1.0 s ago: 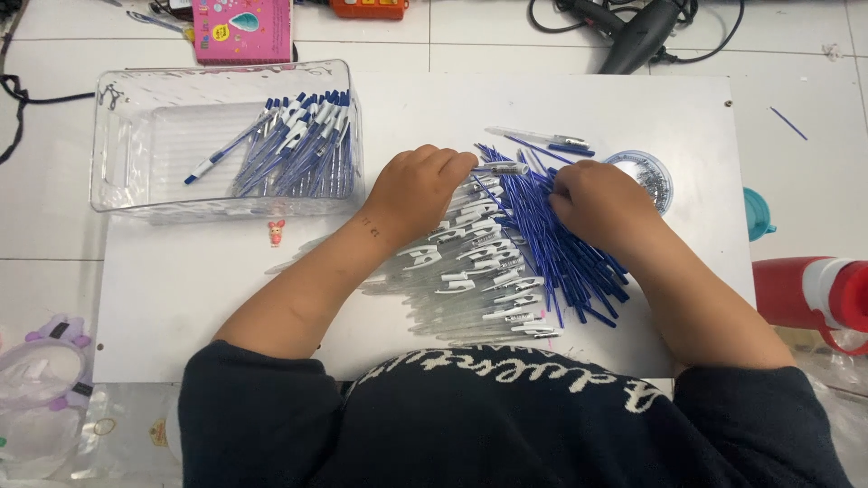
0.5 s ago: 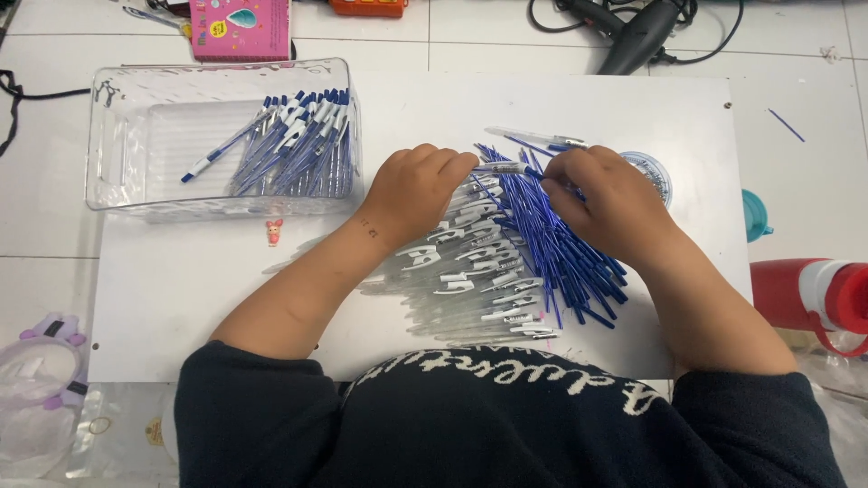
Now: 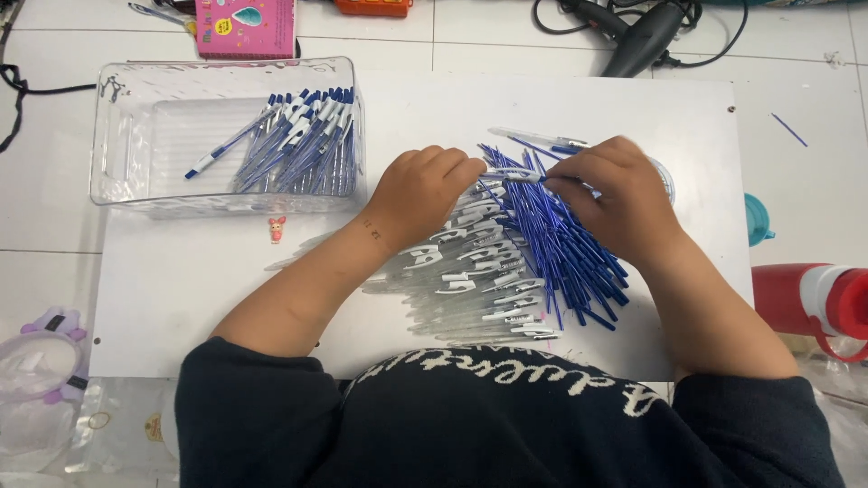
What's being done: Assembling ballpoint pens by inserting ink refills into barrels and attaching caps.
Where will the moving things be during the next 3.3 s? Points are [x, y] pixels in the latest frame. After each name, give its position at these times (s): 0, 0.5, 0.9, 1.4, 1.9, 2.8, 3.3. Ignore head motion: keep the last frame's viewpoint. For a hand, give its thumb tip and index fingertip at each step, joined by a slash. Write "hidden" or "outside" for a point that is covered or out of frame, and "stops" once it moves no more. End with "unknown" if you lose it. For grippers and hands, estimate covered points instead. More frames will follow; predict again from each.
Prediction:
clear pen barrel with white clip: [499, 174] [502, 183] [506, 181] [508, 189] [302, 81] [254, 127] [254, 127]
dark blue pen plunger cap: [544, 178] [559, 185] [555, 175] [442, 111] [333, 49] [280, 95] [280, 95]
left hand: [461, 173]/[477, 170] [478, 187]/[484, 180] [476, 188]/[490, 179] [479, 191]/[498, 183] [281, 108]/[280, 95] [406, 197]/[426, 204] [418, 189]/[436, 191]
right hand: [555, 178]/[549, 171] [580, 160]/[556, 159] [580, 155]/[562, 155] [556, 170]/[556, 190] [649, 115]/[658, 125] [614, 187]/[609, 196] [602, 200]/[607, 202]

